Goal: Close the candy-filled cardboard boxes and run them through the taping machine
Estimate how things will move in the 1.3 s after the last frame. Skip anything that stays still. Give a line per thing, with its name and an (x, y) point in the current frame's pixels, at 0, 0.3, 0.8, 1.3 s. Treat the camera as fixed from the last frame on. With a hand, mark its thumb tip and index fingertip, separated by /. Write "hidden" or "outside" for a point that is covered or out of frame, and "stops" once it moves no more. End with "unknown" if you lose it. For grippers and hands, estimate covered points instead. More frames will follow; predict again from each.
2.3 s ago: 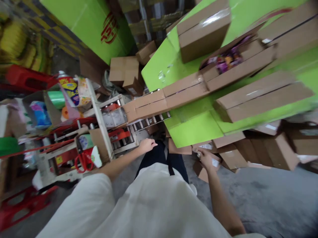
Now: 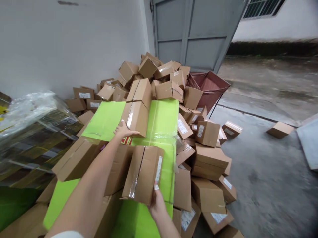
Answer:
candy-filled cardboard box: (118, 169) (118, 169) (115, 165) (115, 155)
left hand: (140, 132)/(122, 119) (122, 141)/(106, 125) (117, 173)/(108, 163) (112, 154)/(107, 157)
right hand: (154, 180)/(150, 181) (155, 180)/(154, 181) (155, 184)/(155, 187) (153, 175)/(155, 175)

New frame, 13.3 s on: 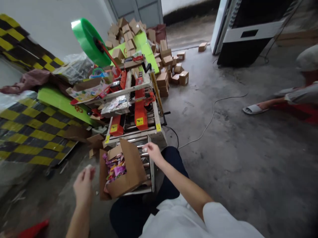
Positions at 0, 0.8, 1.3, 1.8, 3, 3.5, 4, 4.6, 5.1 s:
candy-filled cardboard box: (121, 171) (121, 171) (121, 171) (124, 168) (123, 163) (124, 165) (124, 158) (122, 129) (125, 118)
left hand: (92, 161)/(95, 164) (149, 151)/(149, 154) (93, 172)/(89, 165) (108, 168)/(112, 158) (122, 165)/(122, 156) (125, 163)/(122, 156) (129, 155)/(121, 149) (122, 129)/(118, 126) (131, 147)/(126, 143)
right hand: (141, 146)/(143, 149) (144, 142)/(145, 145) (129, 163)/(128, 149) (123, 173)/(119, 162) (128, 162)/(134, 147) (129, 160)/(134, 148) (132, 149)/(134, 142) (125, 136)/(133, 132) (139, 158)/(138, 157)

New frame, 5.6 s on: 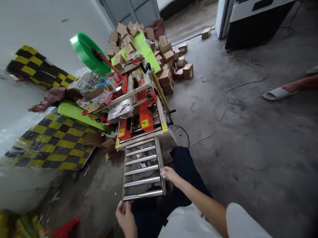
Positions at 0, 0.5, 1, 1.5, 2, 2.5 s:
left hand: (126, 201)/(122, 202) (133, 196)/(128, 196) (135, 198)/(131, 199) (139, 197)/(135, 198) unknown
right hand: (161, 172)/(160, 172) (170, 171)/(170, 171) (171, 172)/(169, 170) (172, 172)/(169, 169) (171, 171)/(169, 169) (175, 168)/(171, 166)

